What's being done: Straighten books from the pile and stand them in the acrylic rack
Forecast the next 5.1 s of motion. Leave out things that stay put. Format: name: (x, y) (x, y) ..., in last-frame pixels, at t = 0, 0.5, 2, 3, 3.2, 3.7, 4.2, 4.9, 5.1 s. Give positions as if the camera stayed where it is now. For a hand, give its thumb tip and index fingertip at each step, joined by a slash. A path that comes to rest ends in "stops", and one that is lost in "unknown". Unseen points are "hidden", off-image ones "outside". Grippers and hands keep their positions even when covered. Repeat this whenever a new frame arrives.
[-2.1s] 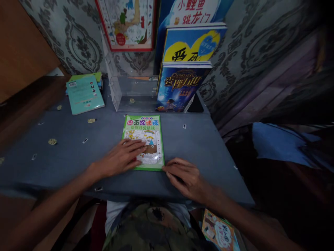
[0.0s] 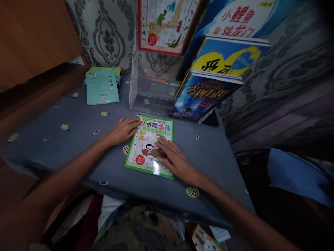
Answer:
green picture puzzle book: (151, 144) (151, 144) (152, 144) (159, 137) stops
left hand: (138, 129)/(143, 123) (137, 129)/(142, 123) (139, 123)/(140, 118) (145, 113)/(155, 117) stops
right hand: (158, 159)/(153, 142) (165, 127)/(162, 120) (173, 139)/(167, 131) (176, 135)/(173, 131) (176, 135)/(174, 131) (176, 136)/(172, 132) stops

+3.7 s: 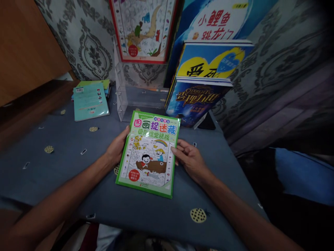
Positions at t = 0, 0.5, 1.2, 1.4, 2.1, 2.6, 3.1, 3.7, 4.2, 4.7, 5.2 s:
green picture puzzle book: (150, 151) (149, 152) (148, 153) (148, 153) (149, 152) (148, 156) (153, 160) (151, 160) (151, 162) (147, 158) (149, 148)
left hand: (132, 126)/(146, 130) (132, 125)/(145, 129) (132, 126)/(145, 129) (131, 126)/(145, 129) (132, 126)/(144, 129) (138, 132)/(136, 125) (161, 159)/(157, 147) (171, 165)/(162, 163) (162, 159)/(161, 163) (137, 140)/(132, 128) (127, 146)/(132, 143)
right hand: (169, 149)/(166, 144) (168, 152)/(164, 145) (168, 152)/(164, 146) (168, 151)/(165, 146) (168, 151)/(165, 146) (169, 152)/(165, 147) (173, 147)/(170, 150) (167, 158)/(164, 148) (177, 142)/(169, 151) (170, 155)/(166, 150) (182, 152)/(169, 147)

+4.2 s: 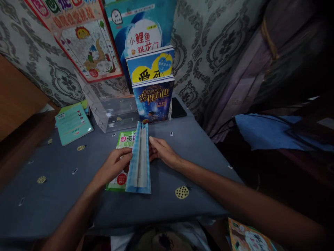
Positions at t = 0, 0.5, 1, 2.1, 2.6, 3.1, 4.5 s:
green picture puzzle book: (131, 160) (130, 158) (121, 149) (133, 163) stops
left hand: (137, 154)/(140, 158) (118, 146)/(113, 136) (101, 152)/(105, 149) (120, 146)/(126, 141) (138, 141)/(146, 136) (142, 140)/(149, 134) (140, 195)/(158, 187)
right hand: (146, 136)/(146, 146) (143, 149)/(142, 146) (149, 143)/(137, 143) (148, 158)/(143, 149) (148, 159)/(143, 150) (147, 158)/(143, 149) (151, 155)/(145, 149)

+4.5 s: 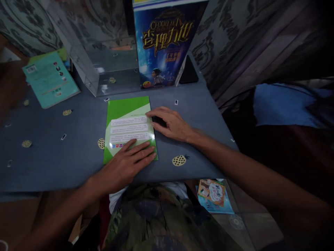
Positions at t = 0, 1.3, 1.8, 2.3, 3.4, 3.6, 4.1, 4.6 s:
green picture puzzle book: (130, 128) (130, 128) (130, 128) (130, 128) (127, 188) (125, 190) (119, 132) (121, 116)
right hand: (151, 123)/(145, 117) (111, 168)/(108, 142) (130, 117)/(134, 100) (140, 126)/(143, 108) (154, 191)/(148, 170) (153, 187)/(147, 173) (158, 137)/(153, 144) (147, 114)/(143, 119)

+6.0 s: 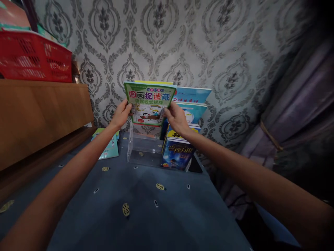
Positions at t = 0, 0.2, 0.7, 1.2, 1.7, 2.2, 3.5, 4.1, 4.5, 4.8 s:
green picture puzzle book: (149, 105) (148, 107) (144, 113) (146, 119) (148, 119) (148, 119) (147, 121) stops
teal paperback book: (109, 148) (109, 148) (109, 148) (109, 148) (109, 148) (109, 148) (109, 148) (107, 148) (106, 172) (111, 180)
left hand: (132, 103)/(135, 102) (132, 106)/(134, 107) (132, 112)/(131, 115) (133, 114)/(132, 116) (133, 114)/(134, 115) (133, 114)/(134, 115) (116, 135)/(116, 133) (101, 153)/(97, 147) (98, 179)/(93, 170) (92, 168)/(92, 165)

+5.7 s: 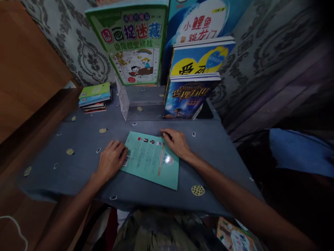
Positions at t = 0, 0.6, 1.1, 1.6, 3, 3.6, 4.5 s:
left hand: (126, 149)/(127, 151) (151, 146)/(155, 138) (175, 151)/(179, 143) (156, 145)/(159, 137) (139, 141)/(142, 136) (156, 143)/(159, 137) (174, 158)/(179, 151)
right hand: (163, 134)/(157, 132) (170, 123)/(162, 125) (183, 115)/(167, 122) (178, 119)/(164, 125) (165, 130)/(160, 131) (172, 122)/(165, 126) (174, 119)/(165, 124)

